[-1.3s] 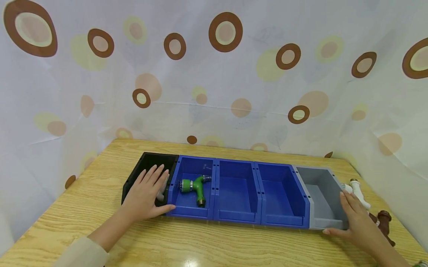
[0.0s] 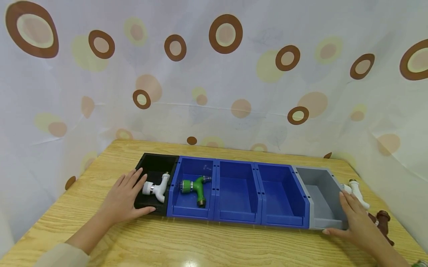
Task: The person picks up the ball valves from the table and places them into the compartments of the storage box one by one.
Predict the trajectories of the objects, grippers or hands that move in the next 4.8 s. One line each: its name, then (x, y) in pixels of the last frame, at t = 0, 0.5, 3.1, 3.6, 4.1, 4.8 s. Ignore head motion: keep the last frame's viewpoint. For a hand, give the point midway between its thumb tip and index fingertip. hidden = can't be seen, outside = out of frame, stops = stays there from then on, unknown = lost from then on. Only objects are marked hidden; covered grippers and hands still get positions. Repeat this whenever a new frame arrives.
brown plastic faucet valve: (382, 224) (382, 224) hidden hidden (386, 219) (382, 207)
right hand: (332, 208) (341, 206) unknown

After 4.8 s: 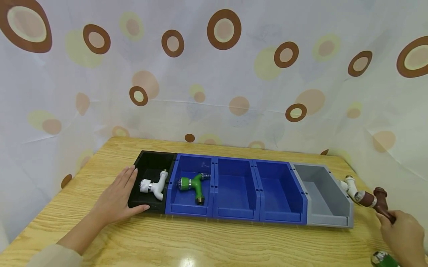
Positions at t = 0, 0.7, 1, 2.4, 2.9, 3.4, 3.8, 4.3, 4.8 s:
brown plastic faucet valve: (377, 202) (369, 194) (360, 192) (335, 185) (323, 183) (315, 184) (312, 184) (308, 185) (298, 186)
right hand: (383, 214) (376, 205) (368, 203) (342, 193) (330, 192) (324, 194) (320, 195) (317, 195) (307, 194)

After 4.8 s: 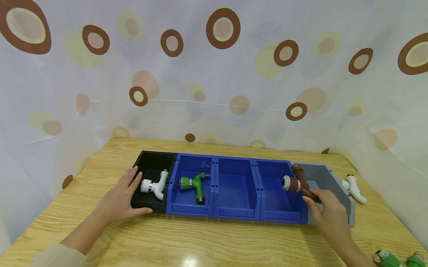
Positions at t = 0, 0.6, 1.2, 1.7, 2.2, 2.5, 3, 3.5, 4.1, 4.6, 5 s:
brown plastic faucet valve: (299, 185) (286, 182) (275, 180) (264, 180) (256, 181) (252, 181) (245, 183) (241, 184) (237, 187) (235, 189) (235, 191)
right hand: (307, 193) (294, 191) (283, 190) (273, 189) (265, 189) (260, 189) (253, 190) (250, 190) (247, 193) stops

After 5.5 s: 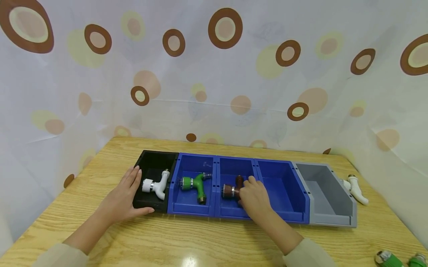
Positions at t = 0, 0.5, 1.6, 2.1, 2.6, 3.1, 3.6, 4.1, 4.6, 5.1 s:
right hand: (246, 196) (247, 194) (246, 194) (244, 194) (257, 186) (266, 189) (274, 187) (285, 186) (292, 186) (303, 187)

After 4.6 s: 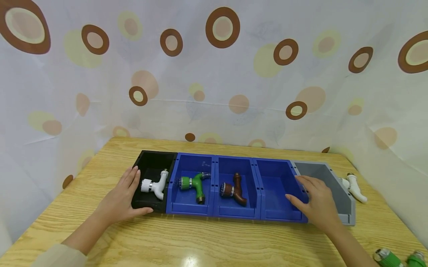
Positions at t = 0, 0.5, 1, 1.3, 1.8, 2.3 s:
right hand: (291, 185) (301, 185) (312, 184) (318, 184) (326, 183) (338, 181)

